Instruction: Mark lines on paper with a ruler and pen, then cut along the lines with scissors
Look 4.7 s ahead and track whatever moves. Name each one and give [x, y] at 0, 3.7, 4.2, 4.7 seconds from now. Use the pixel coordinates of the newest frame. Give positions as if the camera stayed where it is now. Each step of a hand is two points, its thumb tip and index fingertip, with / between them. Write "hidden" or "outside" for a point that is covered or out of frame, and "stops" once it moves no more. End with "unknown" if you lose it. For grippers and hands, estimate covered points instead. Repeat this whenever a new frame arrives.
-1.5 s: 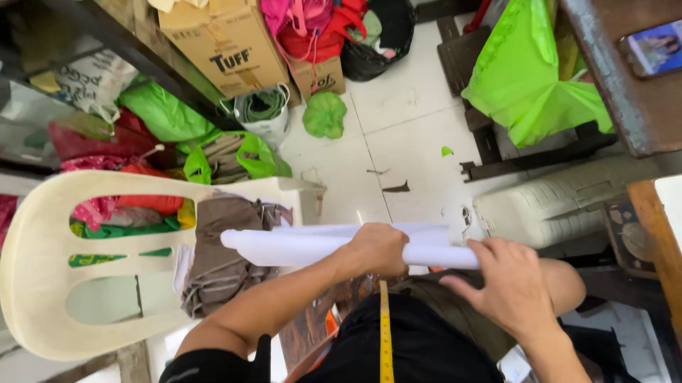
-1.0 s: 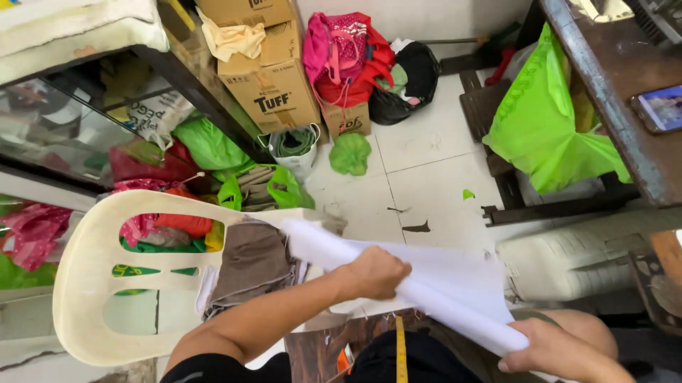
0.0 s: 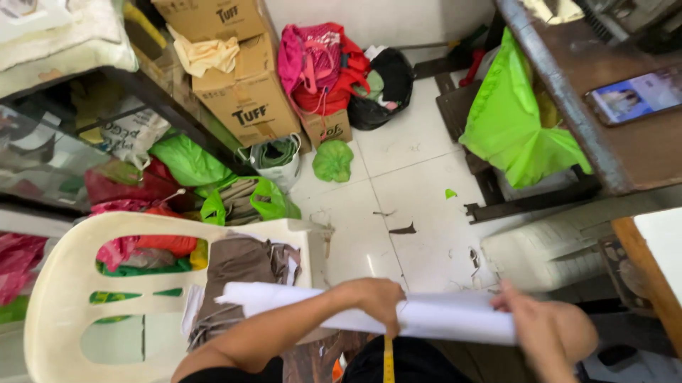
white paper roll: [368, 312] [298, 87] [254, 157] hidden
left hand: [392, 337]/[400, 316] [320, 125]/[319, 139] [327, 236]/[326, 233] outside

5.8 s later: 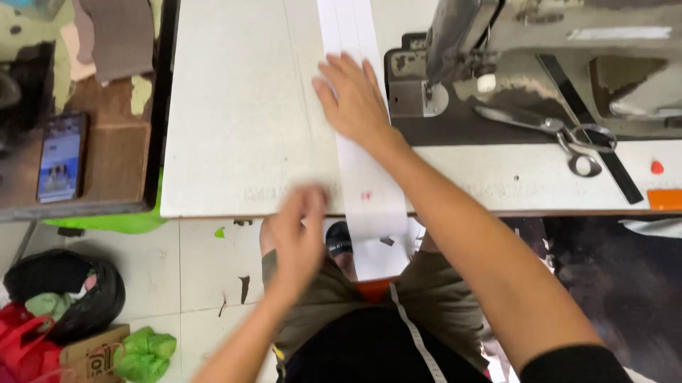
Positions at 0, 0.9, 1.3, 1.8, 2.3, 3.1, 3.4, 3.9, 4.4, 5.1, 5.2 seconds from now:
long white paper strip with drawn lines: [362, 133] [355, 143] [354, 139] [383, 181] [427, 222] [432, 230] [431, 227] stops
metal tailor scissors: [552, 128] [552, 128] [546, 129] [508, 297] [454, 351] [455, 351] [456, 354] [453, 354] stops
left hand: [320, 191]/[330, 189] [356, 246]/[353, 237] [364, 300]/[357, 277] [383, 285]/[378, 250] [432, 316]/[433, 296] [437, 320]/[436, 296] [437, 321]/[436, 295] [436, 325]/[435, 300] [432, 320]/[426, 288] [433, 326]/[429, 295] [433, 325]/[429, 295]
right hand: [314, 85]/[319, 68] [432, 212]/[435, 222] [588, 169]/[582, 138] [491, 327]/[497, 346] outside/[441, 381] outside outside outside outside outside outside

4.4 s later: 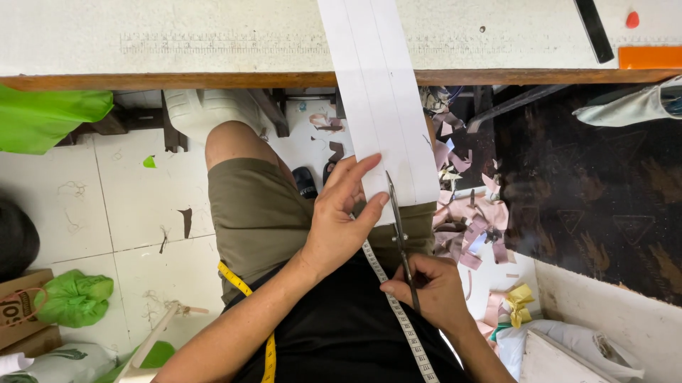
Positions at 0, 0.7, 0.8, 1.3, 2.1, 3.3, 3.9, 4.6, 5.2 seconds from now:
long white paper strip with drawn lines: [382, 106] [381, 109] [381, 108] [379, 109] [380, 112] [380, 113] [378, 113] [379, 114] [377, 120]
metal tailor scissors: [401, 237] [401, 243] [402, 242] [398, 236] [399, 240] [398, 236] [396, 227] [395, 229] [392, 222]
right hand: [382, 284]/[403, 288] [385, 283]/[413, 295] [385, 282]/[414, 295] [378, 281]/[401, 287] [381, 280]/[410, 293] [381, 275]/[412, 291] [377, 275]/[401, 282] [378, 274]/[412, 290] [373, 279]/[386, 271]

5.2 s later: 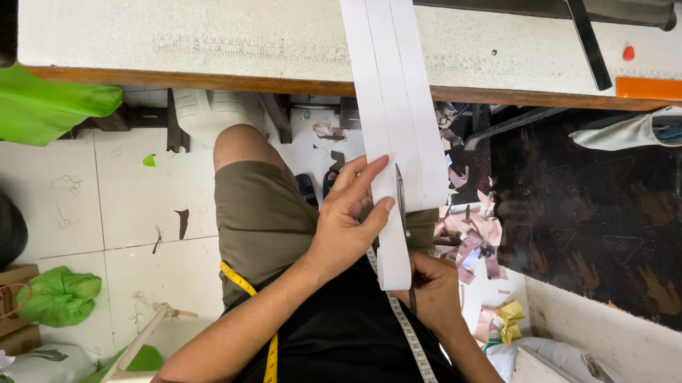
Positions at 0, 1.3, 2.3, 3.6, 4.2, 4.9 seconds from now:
long white paper strip with drawn lines: [395, 128] [395, 130] [397, 91] [388, 75] [387, 70] [389, 77]
metal tailor scissors: [405, 226] [404, 218] [403, 190] [397, 178] stops
left hand: [388, 201]/[384, 161] [386, 200]/[383, 159] [387, 170]/[386, 126] [380, 155]/[375, 104] [375, 128]/[376, 103] [379, 157]/[377, 110]
right hand: [380, 282]/[393, 276] [392, 278]/[388, 272] [391, 252]/[392, 254] [370, 242]/[389, 251] [369, 245]/[376, 241] [372, 241]/[382, 242]

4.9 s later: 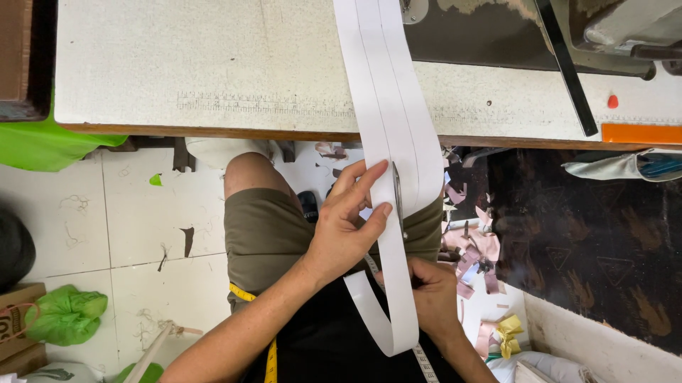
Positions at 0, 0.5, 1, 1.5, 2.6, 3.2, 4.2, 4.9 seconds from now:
long white paper strip with drawn lines: [394, 136] [388, 130] [392, 142] [396, 149] [395, 153] [390, 144] stops
metal tailor scissors: [401, 215] [397, 240] [398, 247] [398, 224] stops
left hand: [385, 206]/[384, 165] [377, 181]/[376, 152] [381, 208]/[377, 170] [385, 202]/[389, 167] [385, 215]/[382, 171] [380, 190]/[377, 159] [381, 200]/[378, 164] [383, 207]/[381, 165]
right hand: [378, 278]/[387, 278] [386, 284]/[414, 301] [383, 286]/[398, 305] [373, 286]/[387, 287] stops

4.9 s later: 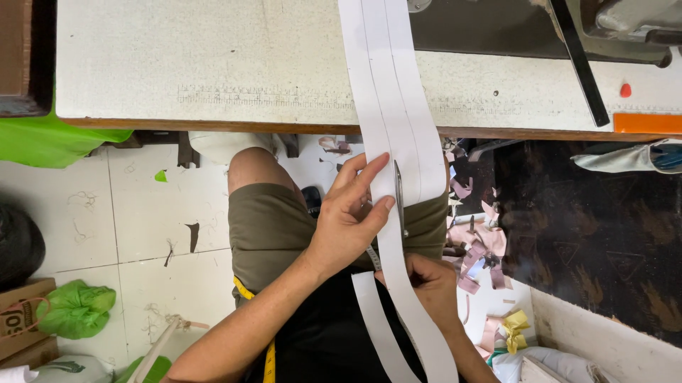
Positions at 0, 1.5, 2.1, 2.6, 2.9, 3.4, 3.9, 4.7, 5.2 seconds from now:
left hand: [387, 200]/[385, 157] [387, 192]/[385, 148] [379, 170]/[375, 133] [380, 192]/[379, 145] [379, 192]/[380, 144] [380, 175]/[384, 147] [385, 196]/[382, 149] [377, 172]/[378, 141] [385, 195]/[385, 150]

